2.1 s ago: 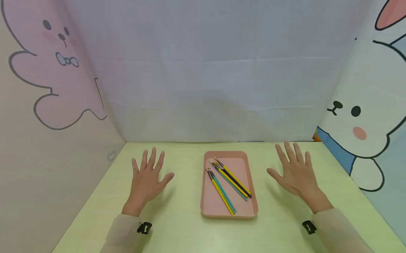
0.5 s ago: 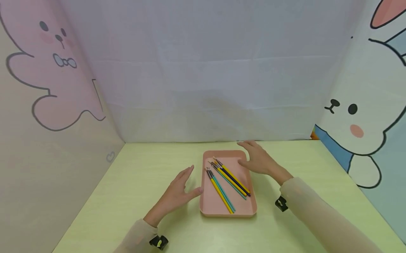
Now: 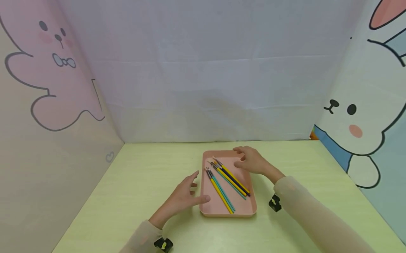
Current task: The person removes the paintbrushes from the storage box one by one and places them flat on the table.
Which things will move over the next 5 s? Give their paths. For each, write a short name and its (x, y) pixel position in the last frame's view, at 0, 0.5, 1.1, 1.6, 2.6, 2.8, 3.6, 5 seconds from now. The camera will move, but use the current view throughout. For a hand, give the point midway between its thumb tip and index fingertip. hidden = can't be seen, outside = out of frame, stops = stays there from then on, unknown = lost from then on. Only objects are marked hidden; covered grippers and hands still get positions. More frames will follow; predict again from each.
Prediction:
yellow paintbrush: (233, 176) (233, 176) (233, 176) (233, 176) (234, 176) (234, 177) (234, 176) (239, 166)
left hand: (203, 183) (205, 188) (208, 190) stops
right hand: (232, 156) (227, 159) (226, 160) (225, 162) (225, 167) (224, 168) (224, 169) (231, 157)

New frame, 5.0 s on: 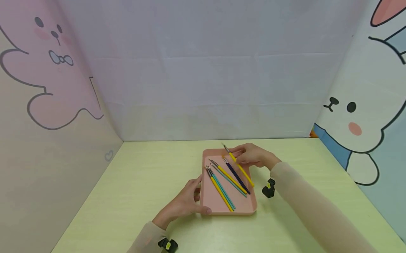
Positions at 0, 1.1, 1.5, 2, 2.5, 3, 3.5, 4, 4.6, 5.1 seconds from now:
yellow paintbrush: (239, 165) (267, 164) (267, 172) (266, 174) (265, 174) (265, 175) (265, 176) (262, 171) stops
right hand: (231, 157) (264, 155) (265, 163) (264, 165) (263, 167) (262, 167) (262, 168) (262, 166) (255, 157) (243, 153)

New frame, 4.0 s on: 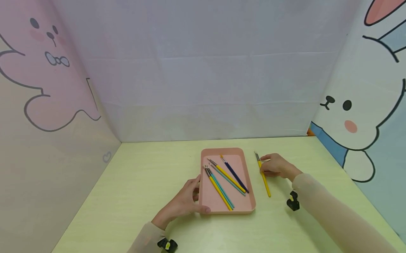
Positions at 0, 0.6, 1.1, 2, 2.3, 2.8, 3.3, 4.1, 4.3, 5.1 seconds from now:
right hand: (260, 165) (254, 156) (242, 152) (228, 158) (228, 159) (226, 164) (228, 166) (228, 168) (228, 168) (227, 162)

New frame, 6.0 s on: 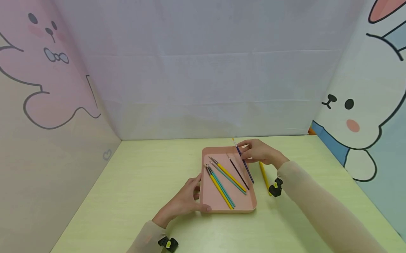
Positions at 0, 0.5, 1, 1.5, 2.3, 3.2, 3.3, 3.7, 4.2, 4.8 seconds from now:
dark blue paintbrush: (244, 161) (255, 158) (267, 160) (269, 165) (269, 170) (267, 171) (267, 171) (266, 171) (265, 172) (259, 166)
right hand: (238, 151) (250, 148) (263, 151) (266, 157) (266, 161) stops

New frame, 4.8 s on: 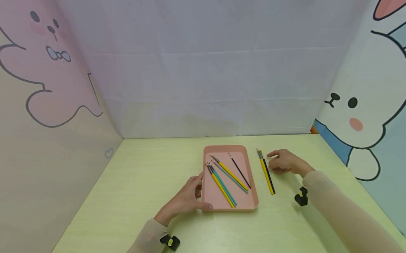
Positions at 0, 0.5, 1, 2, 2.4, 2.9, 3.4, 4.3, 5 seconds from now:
thin black paintbrush: (239, 170) (239, 170) (239, 170) (239, 170) (240, 170) (238, 171) (237, 171) (233, 167) (234, 162)
right hand: (268, 161) (258, 154) (241, 152) (231, 159) (233, 163) (233, 167) (232, 166) (229, 161) (231, 156)

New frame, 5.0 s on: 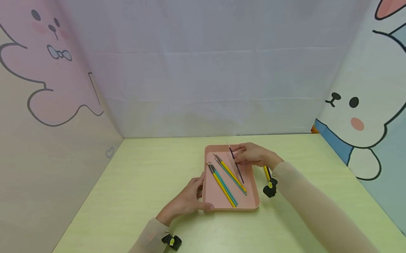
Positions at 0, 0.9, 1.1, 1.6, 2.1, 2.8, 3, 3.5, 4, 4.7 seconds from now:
thin black paintbrush: (235, 162) (266, 159) (271, 161) (276, 166) (272, 167) (271, 170) stops
right hand: (232, 155) (263, 152) (268, 154) (274, 159) (270, 161) (269, 163) (268, 164) (267, 162) (250, 154) (229, 161)

